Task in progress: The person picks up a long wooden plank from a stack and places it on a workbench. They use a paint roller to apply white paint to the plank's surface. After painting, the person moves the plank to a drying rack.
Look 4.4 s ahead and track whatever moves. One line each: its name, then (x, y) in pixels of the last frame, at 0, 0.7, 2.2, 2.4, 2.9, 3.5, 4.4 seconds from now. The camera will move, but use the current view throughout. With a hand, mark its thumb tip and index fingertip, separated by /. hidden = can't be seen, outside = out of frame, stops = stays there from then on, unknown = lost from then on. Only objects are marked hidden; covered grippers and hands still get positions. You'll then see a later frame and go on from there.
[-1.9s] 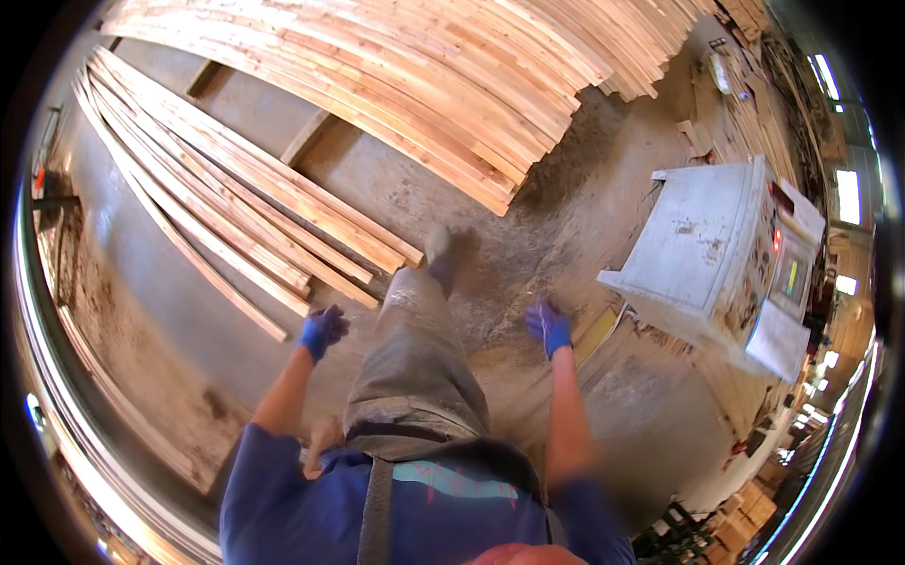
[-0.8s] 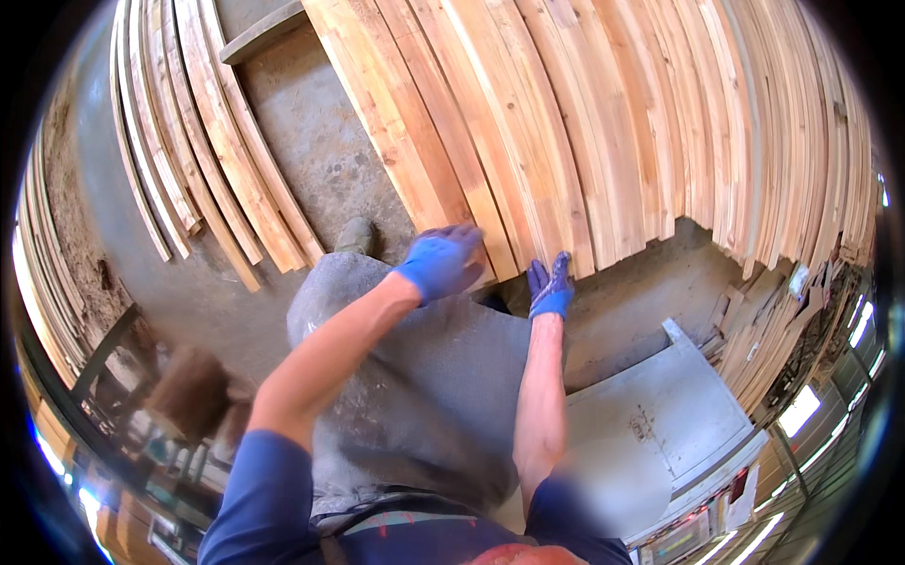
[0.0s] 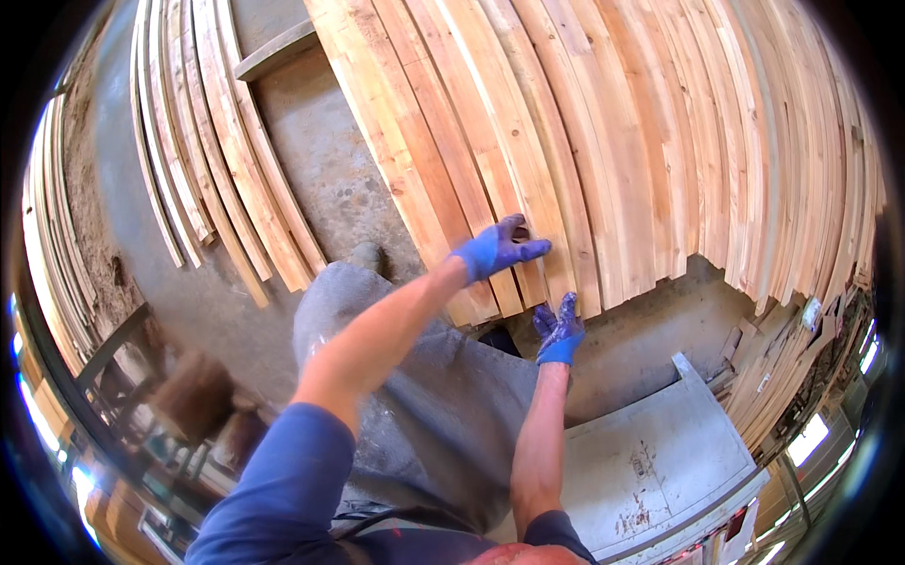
long wooden planks: (509, 148) (500, 80) hidden hidden hidden hidden (64, 441)
left hand: (541, 243)/(528, 230) (528, 177)/(518, 193) (137, 487)/(154, 463) (124, 484)/(137, 465) (126, 513)/(133, 499) unknown
right hand: (569, 294)/(565, 298) (579, 292)/(572, 281) (185, 493)/(194, 472) (105, 418)/(124, 409) unknown

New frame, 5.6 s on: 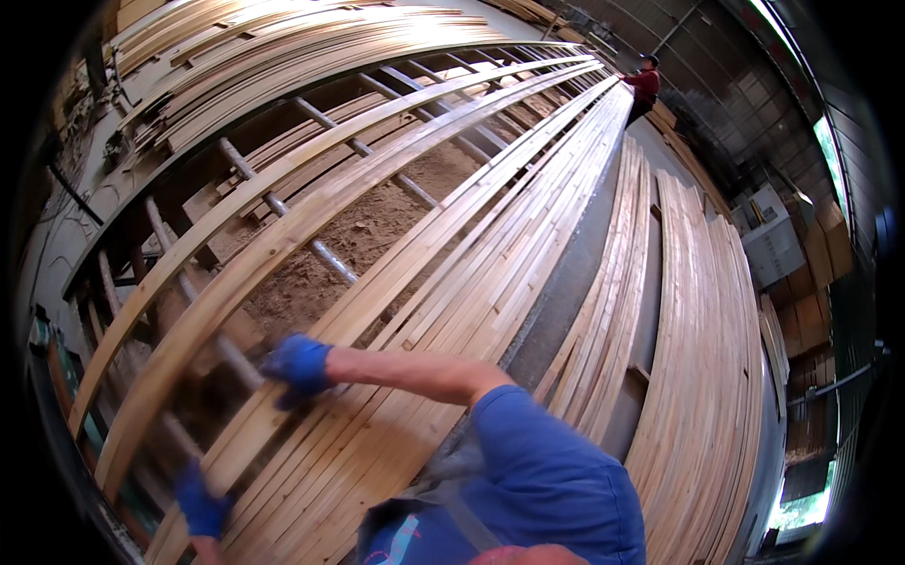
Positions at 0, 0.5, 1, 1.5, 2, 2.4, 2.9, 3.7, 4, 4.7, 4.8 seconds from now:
long wooden planks: (403, 261) (251, 445) (255, 426) (267, 482) stops
paint roller with white hopper: outside outside outside outside outside outside outside outside outside outside (287, 510)
left hand: (232, 497)/(197, 461) (237, 467)/(217, 452) (314, 450)/(265, 462) (393, 484)/(351, 491) (462, 562)/(460, 557) (374, 521)/(377, 515) (389, 518)/(392, 513) outside/(433, 562) outside/(523, 556) (416, 556)/(420, 548) (398, 531)/(404, 524)
right hand: (284, 403)/(280, 375) (301, 343)/(309, 335) (292, 340)/(294, 330) (289, 401)/(270, 392) outside (394, 555)/(388, 549) (489, 212)/(469, 222) (380, 545)/(376, 538) outside (326, 563)/(308, 549) (322, 485)/(311, 469)

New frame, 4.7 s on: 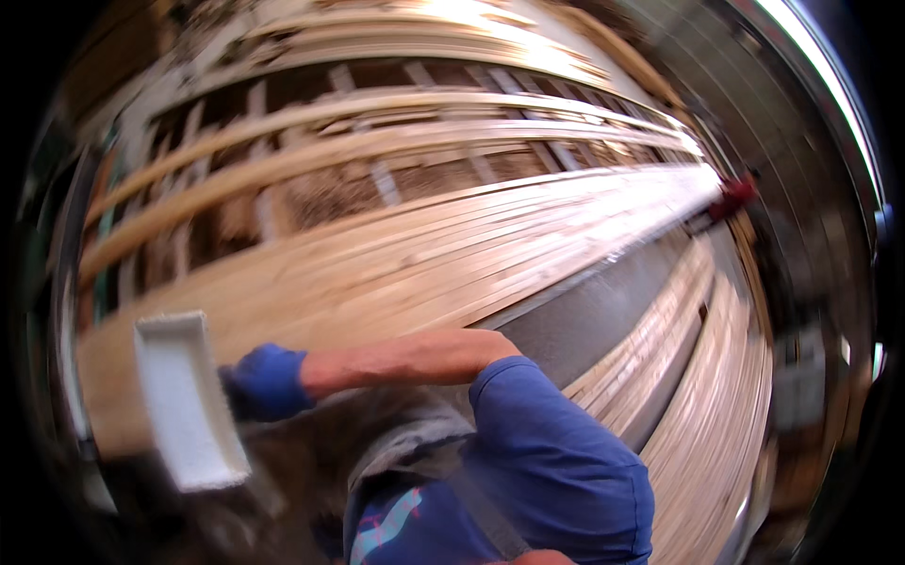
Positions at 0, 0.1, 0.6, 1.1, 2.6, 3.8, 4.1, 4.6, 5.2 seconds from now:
paint roller with white hopper: (191, 403) (259, 306) (456, 187) (91, 277) (64, 359) (113, 365) (111, 370) (102, 389) (122, 367)
left hand: (316, 494)/(325, 489) (319, 461)/(328, 459) (317, 457)/(326, 458) (279, 479)/(283, 472) (138, 356)/(142, 333) (134, 421)/(132, 369) (130, 418)/(131, 367) (131, 420)/(128, 367) (130, 424)/(135, 382)
right hand: (241, 405)/(237, 382) (303, 330)/(303, 313) (487, 219)/(471, 205) (127, 270)/(133, 261) (94, 333)/(99, 327) (171, 326)/(163, 326) (159, 337)/(156, 331) (144, 346)/(137, 343) (164, 351)/(169, 342)

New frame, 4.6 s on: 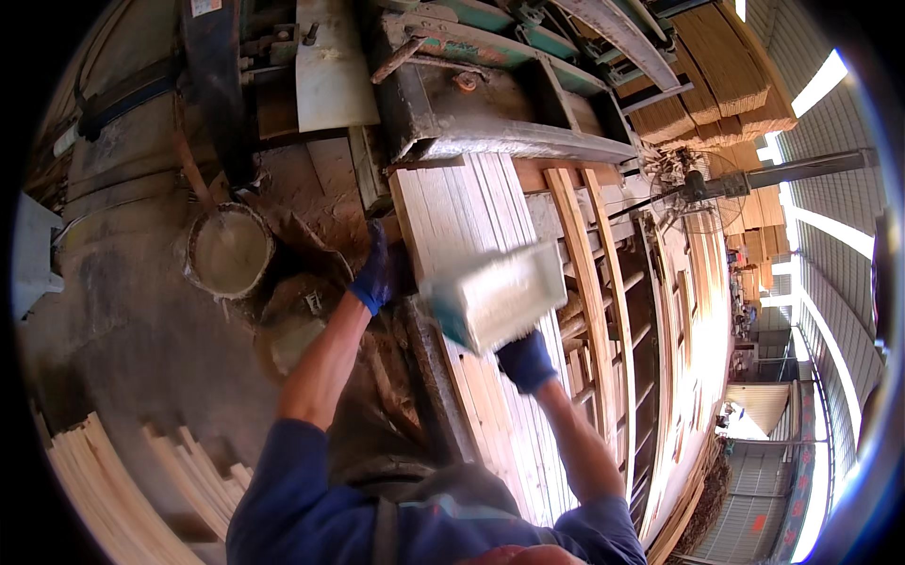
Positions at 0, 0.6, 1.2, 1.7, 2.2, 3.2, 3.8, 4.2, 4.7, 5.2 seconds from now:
paint roller with white hopper: (502, 298) (484, 293) (552, 563) (580, 369) (587, 493) outside outside (568, 530) (563, 474) outside
left hand: (372, 221)/(433, 232) (373, 225)/(412, 236) (410, 329)/(399, 312) (350, 333)/(356, 320) (353, 516)/(351, 511) outside outside outside stops
right hand: (499, 327)/(498, 309) (480, 340)/(480, 335) outside (569, 398)/(567, 390) (581, 511)/(579, 502) outside outside (565, 541)/(562, 534) (572, 479)/(574, 468) outside

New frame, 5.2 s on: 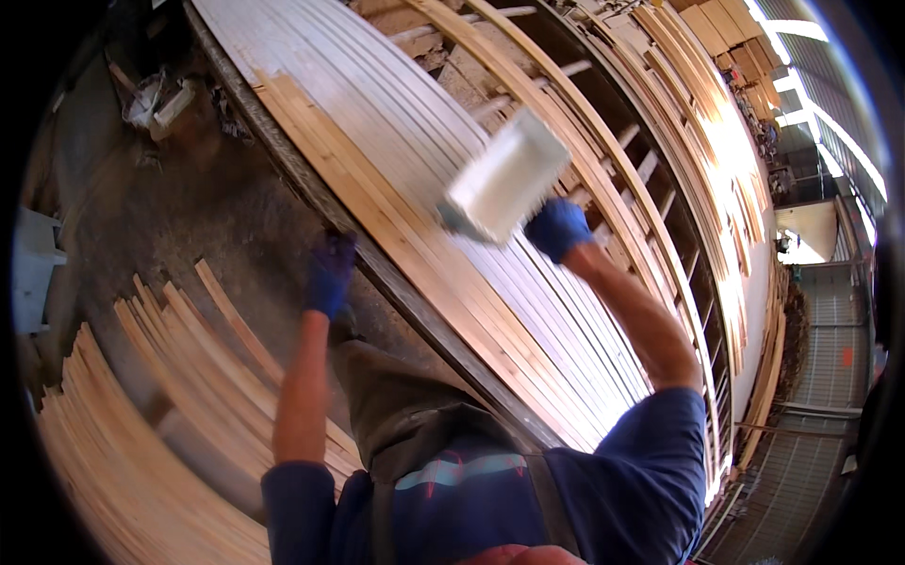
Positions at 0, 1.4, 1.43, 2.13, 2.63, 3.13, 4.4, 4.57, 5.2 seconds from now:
paint roller with white hopper: (506, 178) (644, 345) (648, 354) (675, 417) (674, 486) (666, 467) (686, 470) (689, 485) (683, 513)
left hand: (353, 236)/(347, 241) (434, 419)/(434, 409) (441, 428)/(442, 419) (518, 486)/(515, 487) (558, 495)/(558, 496) (545, 496)/(547, 498) (539, 547)/(539, 542) (553, 547)/(552, 545) (610, 554)/(604, 549)
right hand: (534, 221)/(534, 223) (641, 369)/(637, 361) (646, 378)/(643, 370) (673, 433)/(672, 425) (670, 500)/(671, 492) (665, 479)/(663, 474) (683, 478)/(685, 471) (685, 491)/(688, 483) (680, 521)/(678, 520)

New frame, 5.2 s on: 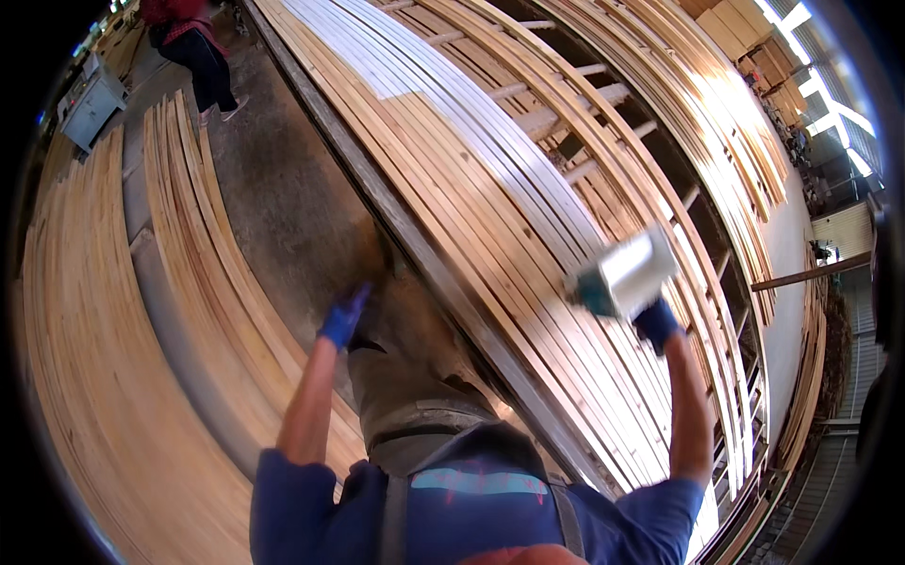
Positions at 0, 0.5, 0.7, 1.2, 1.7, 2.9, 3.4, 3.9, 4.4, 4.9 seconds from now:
paint roller with white hopper: (626, 275) (643, 363) (563, 199) (455, 110) (682, 330) (698, 396) (706, 528) (691, 452) (720, 484) (713, 540)
left hand: (366, 286)/(368, 282) (440, 256)/(426, 265) (442, 259)/(425, 264) (434, 267)/(425, 267) (482, 370)/(484, 367) (549, 485)/(548, 478) (623, 513)/(620, 510) (608, 517)/(605, 507) (598, 542)/(596, 537) (604, 556)/(602, 554)
right hand: (629, 311)/(627, 313) (640, 390)/(639, 378) (552, 226)/(549, 214) (486, 118)/(490, 114) (681, 353)/(677, 340) (700, 411)/(694, 402) (698, 536)/(704, 526) (688, 471)/(689, 461) (720, 493)/(718, 488) (709, 548)/(710, 542)

